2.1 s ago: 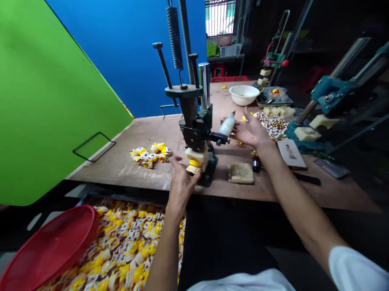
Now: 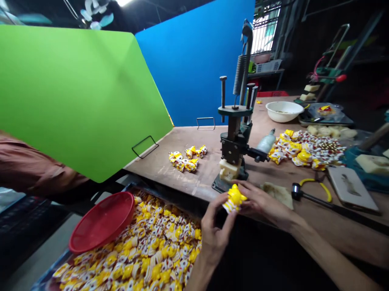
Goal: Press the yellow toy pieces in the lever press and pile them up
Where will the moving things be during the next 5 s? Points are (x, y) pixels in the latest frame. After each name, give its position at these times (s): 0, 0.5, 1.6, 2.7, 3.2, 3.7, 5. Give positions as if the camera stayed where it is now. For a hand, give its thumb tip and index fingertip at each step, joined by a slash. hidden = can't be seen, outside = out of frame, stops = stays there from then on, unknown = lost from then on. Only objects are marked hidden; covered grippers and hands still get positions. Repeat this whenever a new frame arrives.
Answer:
press lever with white sleeve: (266, 143) (266, 143) (272, 136) (264, 140) (266, 137) (269, 132) (263, 142)
yellow and white toy figure: (233, 199) (223, 176) (225, 173) hidden hidden hidden hidden
left hand: (233, 212)/(226, 196) (227, 181)/(217, 178) (231, 178)/(221, 175) (227, 188)/(216, 178) (236, 180)/(212, 168) (231, 179)/(220, 175) (223, 187)/(211, 181)
right hand: (239, 187)/(230, 187) (269, 162)/(266, 165) (289, 104)/(275, 122) (252, 168)/(251, 171) unknown

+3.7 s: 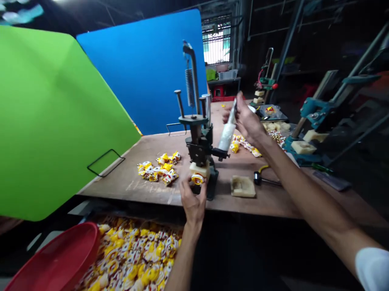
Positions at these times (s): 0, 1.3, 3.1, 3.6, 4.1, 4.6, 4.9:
press lever with white sleeve: (227, 136) (224, 145) (224, 145) (224, 145) (225, 145) (199, 163) (224, 145)
yellow and white toy figure: hidden (191, 185) (154, 181) (170, 180) stops
yellow and white toy figure: hidden hidden (237, 135) (191, 194) (198, 182) (189, 187) (183, 191)
left hand: (203, 183)/(193, 181) (196, 192)/(185, 189) (164, 179)/(158, 180) (198, 198)/(184, 195) (209, 183)/(190, 178) unknown
right hand: (237, 118)/(230, 133) (225, 185)/(224, 179) (230, 143)/(231, 140) (213, 192)/(210, 182) (237, 130)/(228, 142) (216, 161)/(197, 163) (245, 139)/(254, 137)

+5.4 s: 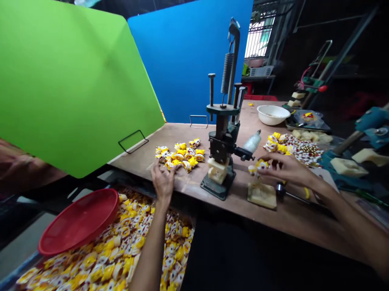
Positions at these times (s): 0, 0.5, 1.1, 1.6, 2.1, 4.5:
press lever with white sleeve: (252, 143) (252, 143) (256, 140) (261, 135) (248, 143) (248, 143)
yellow and white toy figure: (164, 168) (175, 168) (175, 168) (175, 168) hidden hidden
yellow and white toy figure: (259, 167) (207, 180) (212, 175) (210, 177) (188, 172) hidden
yellow and white toy figure: hidden (288, 160) hidden hidden (280, 161) hidden
left hand: (176, 166)/(163, 163) (212, 186)/(197, 180) (226, 178)/(199, 167) (219, 178)/(211, 173) (190, 174)/(182, 170) (223, 199)/(207, 183)
right hand: (259, 171)/(258, 163) (233, 186)/(232, 178) unknown

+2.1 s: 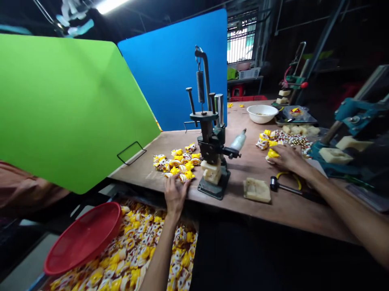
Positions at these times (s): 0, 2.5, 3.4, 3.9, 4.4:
press lever with white sleeve: (239, 141) (239, 141) (230, 144) (244, 142) (244, 142)
yellow and white toy figure: hidden (230, 184) (211, 178) (209, 176) (183, 170)
left hand: (188, 177)/(180, 173) (219, 196)/(203, 183) (221, 179)/(201, 172) (214, 179)/(203, 175) (194, 171)/(183, 168)
right hand: (267, 155)/(270, 153) (233, 177)/(233, 173) (238, 131)/(223, 136) (260, 114)/(255, 129) unknown

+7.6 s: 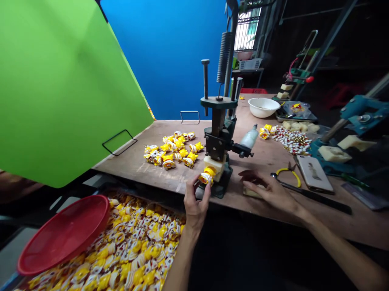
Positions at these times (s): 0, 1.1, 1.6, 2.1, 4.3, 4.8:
yellow and white toy figure: (207, 175) (209, 174) (197, 183) (167, 143) hidden hidden
yellow and white toy figure: (264, 133) hidden hidden (254, 172) (167, 163) hidden
yellow and white toy figure: (270, 129) (270, 129) (270, 129) (270, 129) hidden (213, 189)
left hand: (209, 186)/(201, 176) (215, 177)/(206, 170) (199, 184)/(188, 178) (184, 149)/(175, 144) (182, 169)/(167, 164) (217, 201)/(207, 188)

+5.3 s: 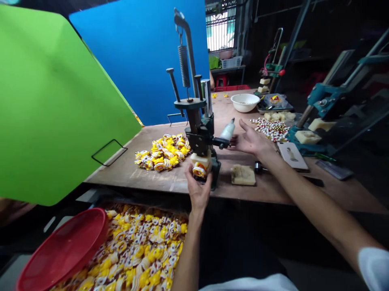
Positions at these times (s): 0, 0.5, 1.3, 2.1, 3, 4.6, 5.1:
press lever with white sleeve: (227, 132) (215, 137) (229, 133) stops
yellow and white toy figure: (199, 169) (182, 162) (156, 152) hidden hidden hidden hidden
bunch of yellow and white toys: (163, 160) (163, 160) (163, 160) (163, 160) (165, 159) outside hidden
bunch of yellow and white toys: (170, 143) (170, 143) (170, 143) (170, 143) (170, 143) (170, 143) (163, 147)
right hand: (240, 110)/(229, 124) (222, 121)/(216, 133) (253, 162)/(249, 160) (184, 172)/(177, 167) (168, 172)/(172, 150) (108, 282)/(103, 258) (169, 158)/(169, 138)

